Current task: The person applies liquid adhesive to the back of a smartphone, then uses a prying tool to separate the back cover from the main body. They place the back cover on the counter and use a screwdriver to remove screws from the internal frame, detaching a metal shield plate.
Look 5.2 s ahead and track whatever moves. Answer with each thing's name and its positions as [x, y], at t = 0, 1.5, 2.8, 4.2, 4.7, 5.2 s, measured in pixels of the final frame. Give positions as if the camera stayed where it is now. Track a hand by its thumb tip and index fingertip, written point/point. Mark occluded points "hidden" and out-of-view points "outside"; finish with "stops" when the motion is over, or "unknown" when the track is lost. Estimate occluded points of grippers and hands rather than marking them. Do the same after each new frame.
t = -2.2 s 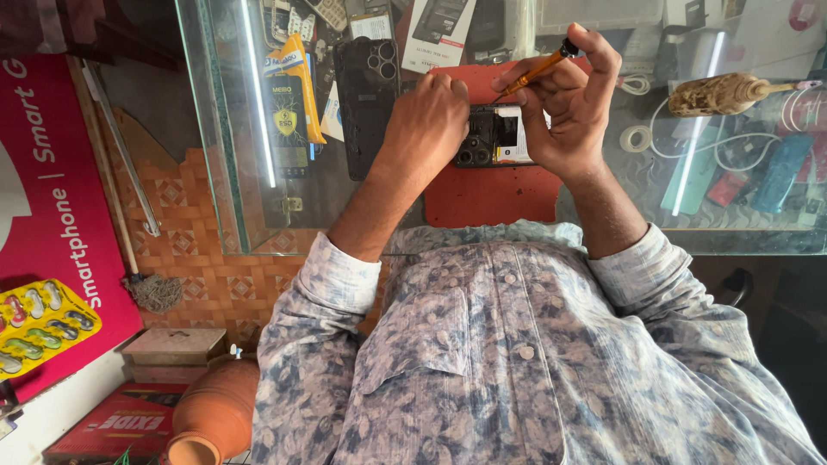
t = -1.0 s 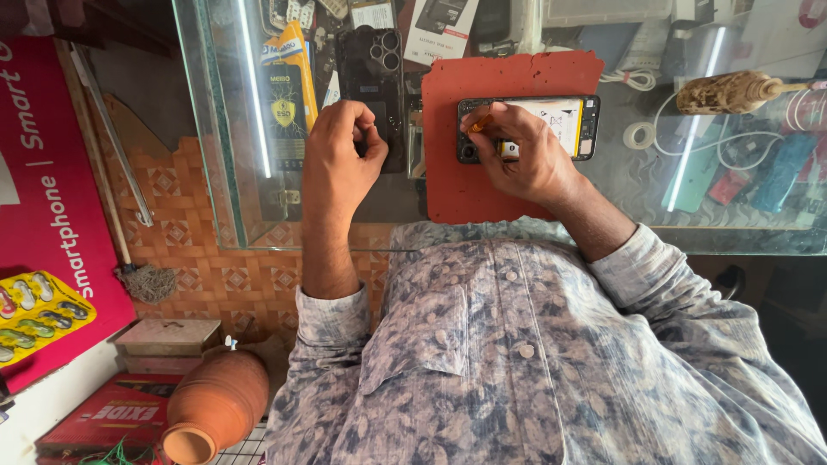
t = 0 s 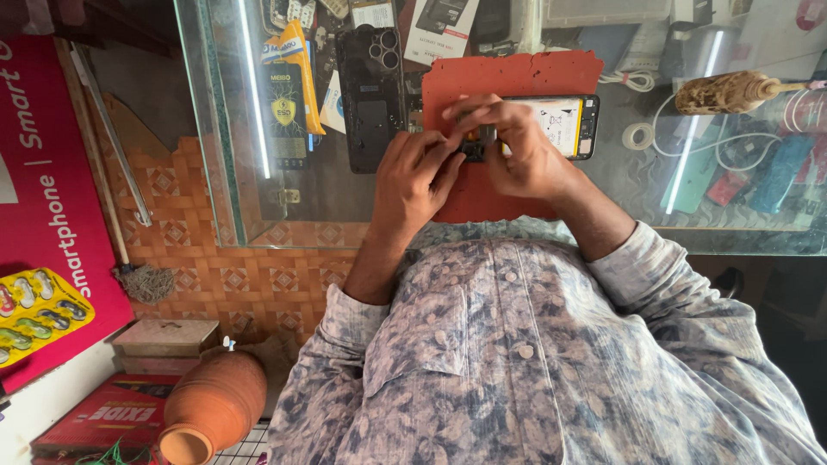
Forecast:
orange precision screwdriver: [481, 134] [489, 111] [486, 116] [487, 154] [484, 153] [493, 142]
left hand: [460, 157]/[450, 146] [471, 166]/[446, 116] [471, 165]/[448, 121] [393, 126]/[384, 108] [472, 169]/[460, 139] [471, 167]/[458, 141]
right hand: [482, 143]/[472, 116] [479, 129]/[509, 91] [483, 131]/[501, 95] [479, 166]/[496, 151] [490, 163]/[495, 145] [480, 160]/[500, 126]

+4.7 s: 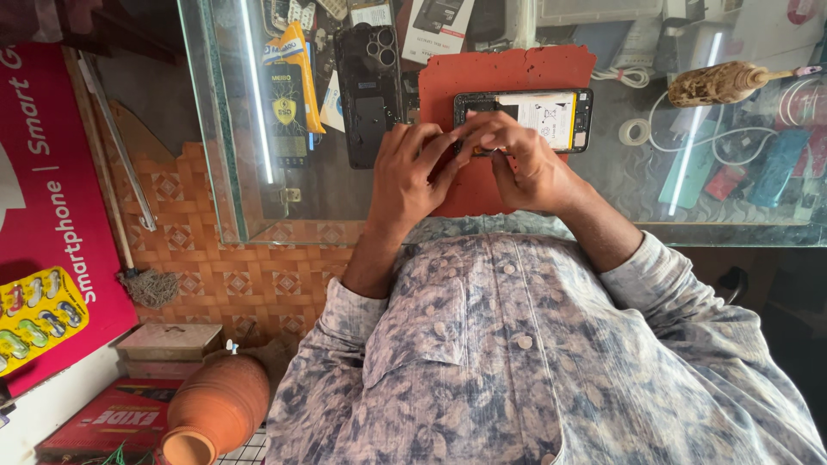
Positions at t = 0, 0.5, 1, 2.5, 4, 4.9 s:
orange precision screwdriver: [478, 145] [486, 133] [494, 133] [569, 90] [479, 147] [478, 140]
left hand: [467, 162]/[454, 132] [466, 160]/[453, 134] [470, 160]/[458, 142] [483, 148]/[483, 139] [351, 136]/[355, 116] [416, 156]/[425, 145]
right hand: [484, 155]/[487, 135] [475, 152]/[492, 116] [494, 146]/[514, 115] [552, 102]/[616, 66] [465, 153]/[470, 132] [468, 147]/[475, 120]

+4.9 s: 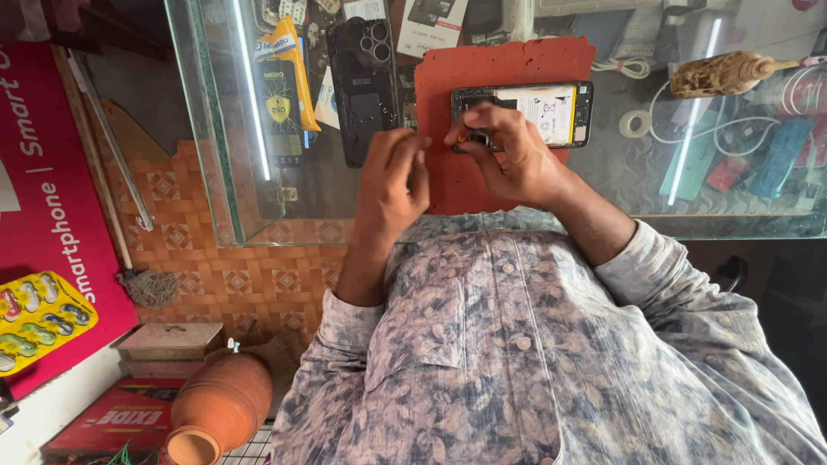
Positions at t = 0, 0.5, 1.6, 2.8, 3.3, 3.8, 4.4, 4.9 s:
orange precision screwdriver: [474, 137] [533, 116] [614, 106] [611, 133] [585, 136] [590, 131] [575, 136] [572, 133]
opened smartphone with exposed white battery: [521, 118] [521, 118] [521, 118] [497, 106] stops
left hand: [411, 154]/[420, 142] [461, 151]/[452, 155] [442, 146]/[429, 136] [489, 150]/[484, 110] [491, 151]/[483, 118] [485, 155]/[483, 115] [468, 156]/[410, 58] [479, 159]/[441, 69]
right hand: [465, 144]/[471, 116] [524, 129]/[560, 97] [590, 119]/[666, 81] [592, 144]/[653, 123] [575, 144]/[612, 124] [567, 138]/[622, 122] [567, 143]/[600, 123] [559, 141]/[592, 121]

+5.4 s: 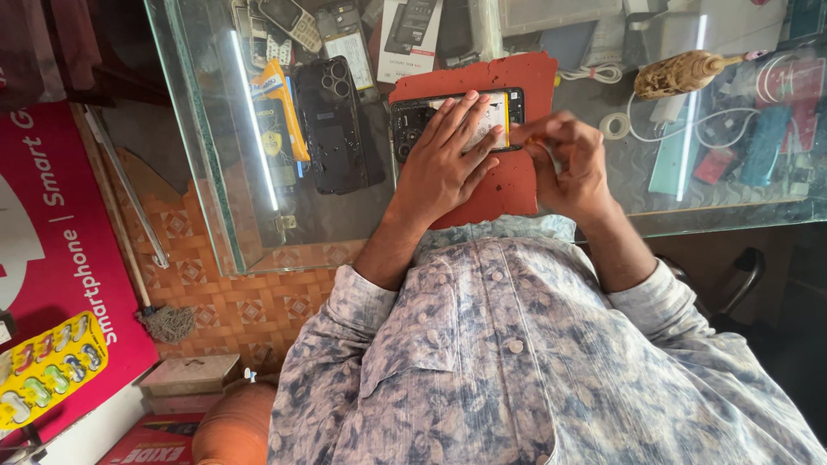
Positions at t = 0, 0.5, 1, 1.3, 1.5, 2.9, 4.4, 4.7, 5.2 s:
orange precision screwdriver: [536, 138] [542, 130] [543, 130] [563, 125] [559, 122] [528, 131] [557, 118] [580, 104] [561, 97]
left hand: [500, 159]/[505, 124] [498, 157]/[502, 125] [498, 158]/[499, 127] [514, 164]/[505, 144] [495, 149]/[488, 141] [473, 158]/[464, 135] [511, 149]/[502, 142] [513, 155]/[501, 143] [495, 145]/[483, 133]
right hand: [526, 144]/[550, 123] [523, 137]/[560, 111] [533, 140]/[565, 104] [546, 135]/[598, 92] [539, 136]/[593, 101] [520, 143]/[545, 123] [546, 129]/[595, 98] [566, 116]/[621, 83] [549, 112]/[600, 74]

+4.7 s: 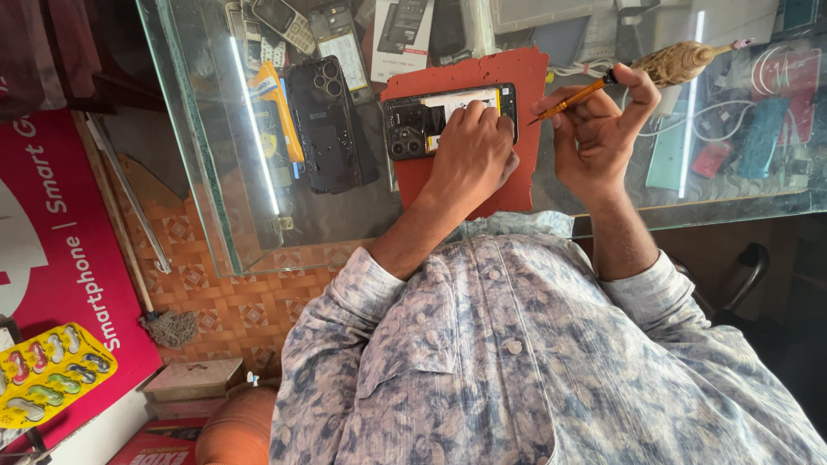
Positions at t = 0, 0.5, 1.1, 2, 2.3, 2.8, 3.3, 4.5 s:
orange precision screwdriver: [574, 98] [554, 92] [532, 108] [533, 99] [537, 99] [541, 100] [573, 85] [530, 91]
left hand: [508, 152]/[496, 140] [490, 142]/[477, 130] [357, 134]/[345, 124] [497, 161]/[498, 133] [498, 160]/[498, 132] [501, 146]/[494, 124] [503, 123]/[496, 115] [335, 145]/[329, 136]
right hand: [560, 111]/[614, 76] [543, 108]/[592, 68] [526, 113]/[547, 87] [517, 113]/[548, 81] [519, 112]/[556, 78] [535, 109]/[567, 75] [561, 99]/[614, 63] [515, 101]/[537, 71]

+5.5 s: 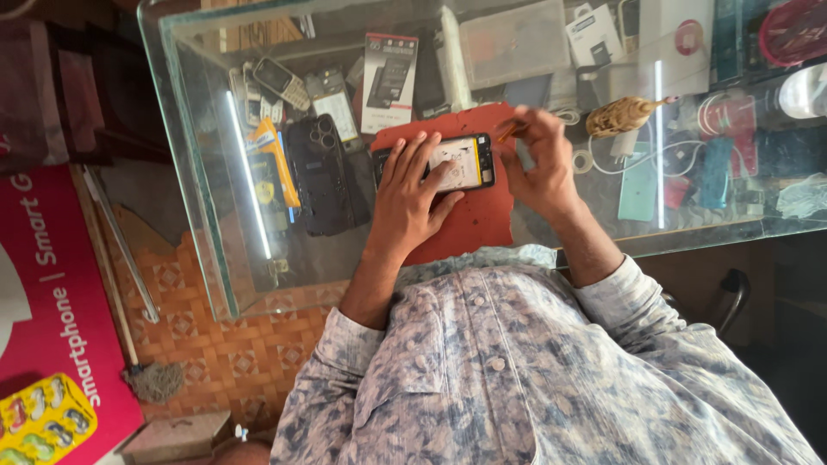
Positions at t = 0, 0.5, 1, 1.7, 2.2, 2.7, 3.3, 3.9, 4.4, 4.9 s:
orange precision screwdriver: [509, 132] [511, 147] [544, 127] [566, 124] [527, 129] [522, 131] [501, 141] [505, 135] [511, 127] [503, 141]
left hand: [461, 192]/[450, 162] [467, 189]/[456, 157] [492, 170]/[486, 150] [491, 143]/[487, 134] [378, 153]/[371, 135] [332, 166]/[324, 156] [346, 173]/[344, 154] [454, 189]/[429, 148] [475, 185]/[471, 161] [487, 180]/[482, 162]
right hand: [498, 147]/[520, 113] [505, 154]/[510, 116] [526, 137]/[536, 120] [536, 142]/[590, 100] [511, 143]/[553, 103] [510, 143]/[546, 106] [501, 151]/[508, 123] [499, 144]/[512, 109] [498, 141]/[518, 105] [500, 150]/[514, 120]

